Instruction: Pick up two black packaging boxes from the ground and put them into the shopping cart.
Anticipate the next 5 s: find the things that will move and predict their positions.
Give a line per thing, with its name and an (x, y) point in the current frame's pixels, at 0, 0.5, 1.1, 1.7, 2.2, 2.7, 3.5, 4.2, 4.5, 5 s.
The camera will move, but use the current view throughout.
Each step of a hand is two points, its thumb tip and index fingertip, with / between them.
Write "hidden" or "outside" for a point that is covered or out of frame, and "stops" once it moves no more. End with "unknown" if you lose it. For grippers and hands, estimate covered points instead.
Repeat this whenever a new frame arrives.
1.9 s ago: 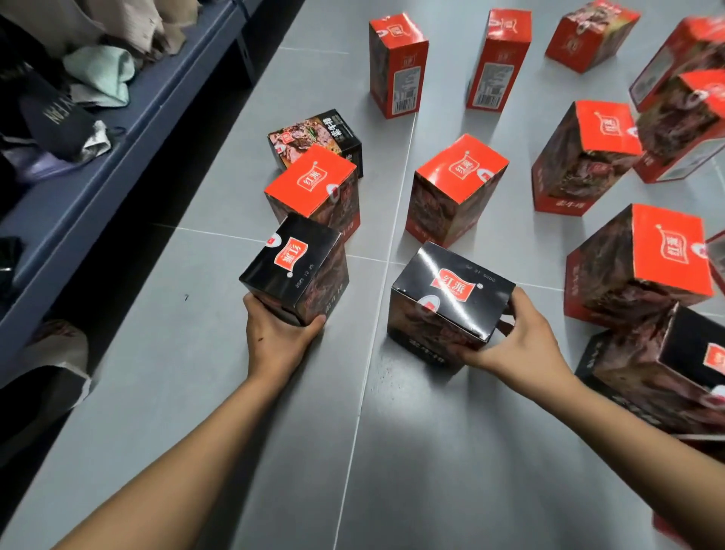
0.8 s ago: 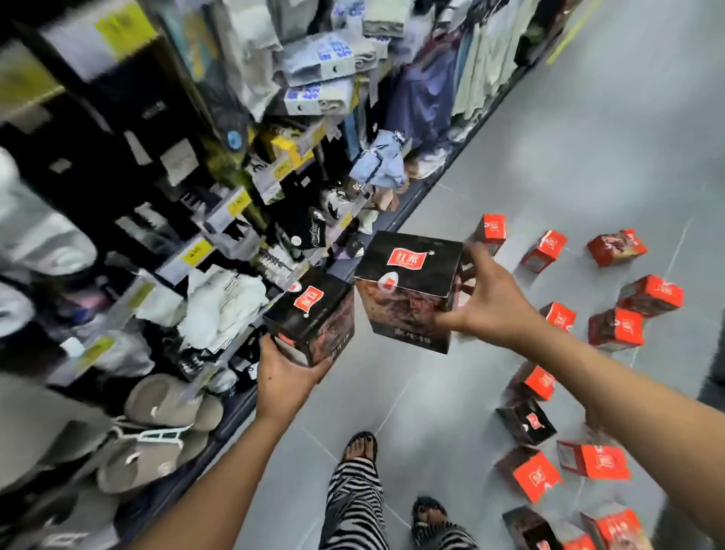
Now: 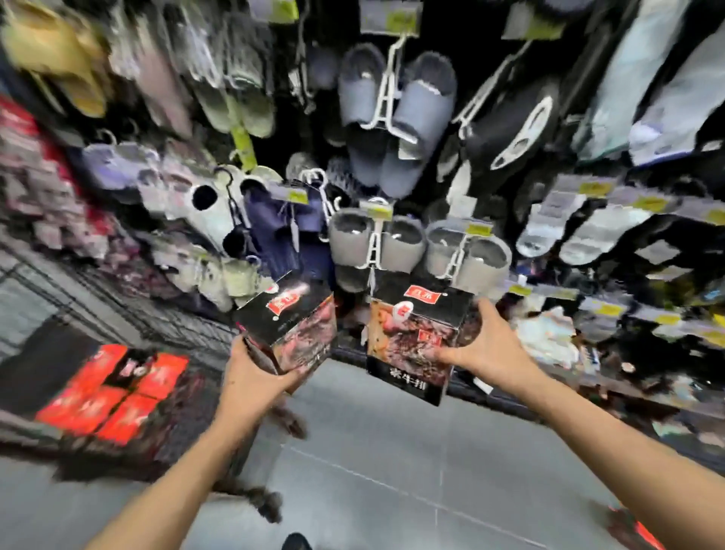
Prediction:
black snack box: (288, 322) outside (20, 385) (128, 395) (161, 427) (162, 428) (155, 427) (141, 425) (149, 436) (152, 435)
black snack box: (416, 335) (117, 332) (102, 325) (149, 317) (171, 362) (180, 368) (198, 385) (176, 396) (177, 390) (176, 387)
left hand: (311, 370)/(269, 340) (50, 426)/outside (60, 405)/(6, 416) (156, 402)/(111, 418) (186, 427)/(155, 443) (173, 435)/(130, 461) (159, 448)/(130, 434) (152, 415)/(108, 442) (135, 430)/(140, 452) (138, 432)/(140, 448)
right hand: (424, 355)/(455, 309) (116, 347)/(151, 291) (101, 339)/(120, 293) (164, 324)/(160, 298) (191, 372)/(181, 347) (195, 374)/(180, 351) (219, 386)/(194, 360) (198, 399)/(168, 381) (171, 389)/(182, 379) (176, 386)/(181, 383)

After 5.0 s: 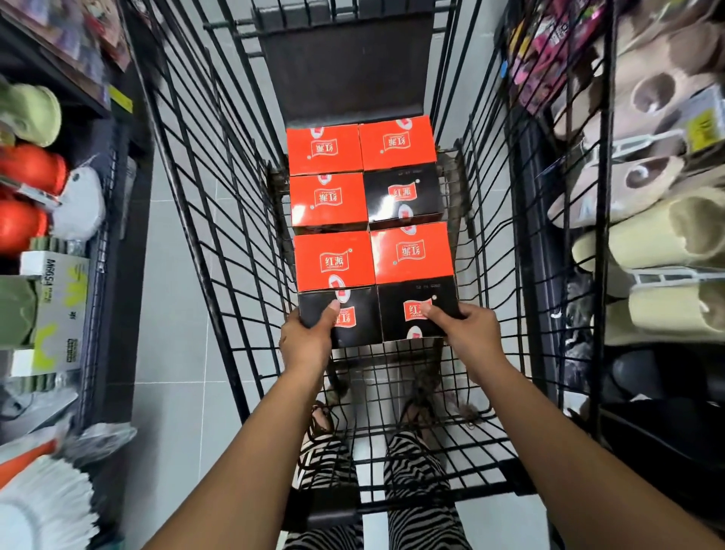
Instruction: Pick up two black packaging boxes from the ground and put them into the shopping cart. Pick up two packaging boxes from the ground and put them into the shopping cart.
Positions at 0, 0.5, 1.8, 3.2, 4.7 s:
black snack box: (341, 316) (358, 312) hidden hidden hidden
left hand: (335, 300)/(322, 306) (352, 283)/(321, 281) outside outside outside
right hand: (420, 307)/(428, 311) (443, 316)/(491, 291) outside outside outside

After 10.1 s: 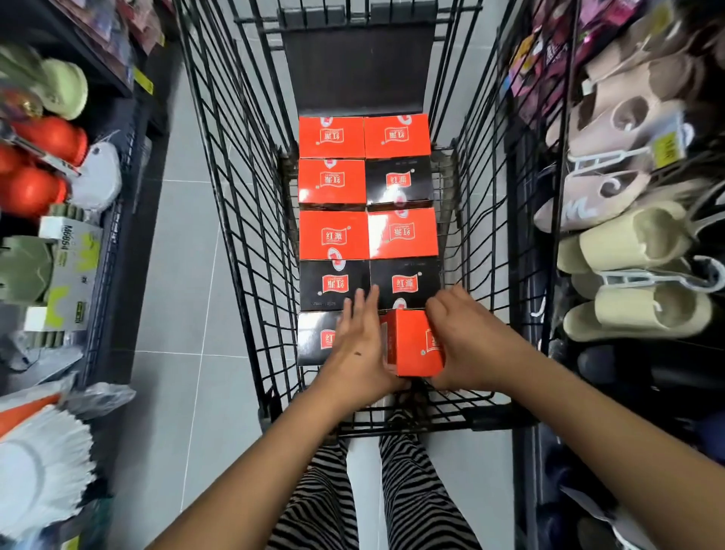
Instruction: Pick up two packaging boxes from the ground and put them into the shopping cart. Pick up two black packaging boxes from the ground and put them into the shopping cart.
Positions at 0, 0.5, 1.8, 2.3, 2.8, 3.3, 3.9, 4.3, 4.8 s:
black snack box: (321, 338) (342, 336) (322, 441) hidden hidden hidden hidden hidden hidden
red snack box: (415, 342) (396, 339) (425, 454) hidden hidden hidden hidden hidden hidden
left hand: (413, 377)/(372, 282) (340, 318)/(311, 323) (523, 509)/(484, 400) outside outside outside outside outside outside
right hand: (424, 376)/(427, 327) (402, 383)/(406, 316) outside outside outside outside outside outside outside

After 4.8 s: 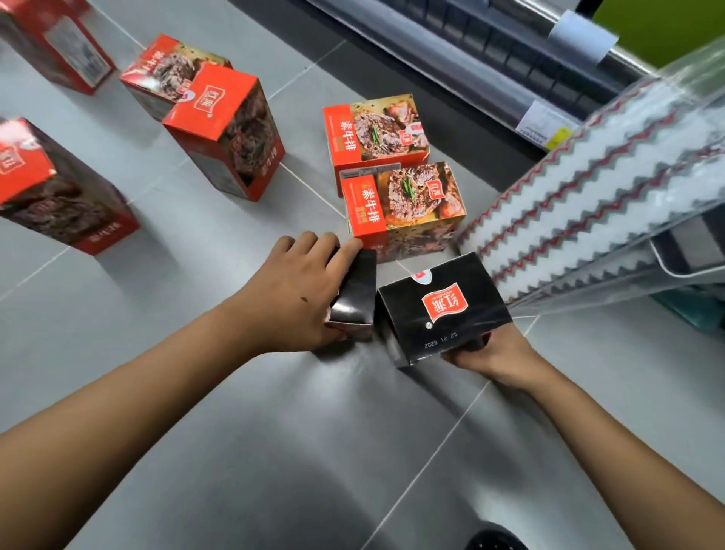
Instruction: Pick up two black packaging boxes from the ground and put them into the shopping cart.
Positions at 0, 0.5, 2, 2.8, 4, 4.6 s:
black snack box: (443, 308) (427, 323) hidden hidden hidden hidden
left hand: (361, 332)/(354, 237) (351, 317)/(340, 236) unknown
right hand: (443, 361)/(449, 325) (416, 363)/(442, 299) unknown

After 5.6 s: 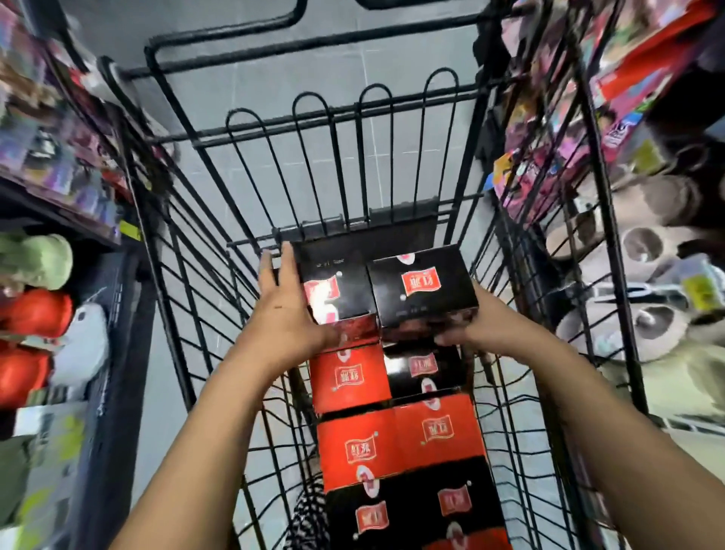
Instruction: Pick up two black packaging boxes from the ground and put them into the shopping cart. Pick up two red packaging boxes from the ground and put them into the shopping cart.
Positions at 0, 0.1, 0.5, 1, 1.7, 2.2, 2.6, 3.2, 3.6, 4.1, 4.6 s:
black snack box: (331, 299) (328, 300) (332, 303) (335, 299) (355, 296) (355, 296) hidden hidden hidden hidden hidden
left hand: (352, 333)/(293, 243) (343, 287)/(270, 257) (322, 288)/(314, 302) (320, 279)/(300, 291) outside unknown
right hand: (433, 343)/(426, 278) (429, 310)/(430, 277) (419, 281)/(426, 283) (413, 271)/(435, 282) outside unknown

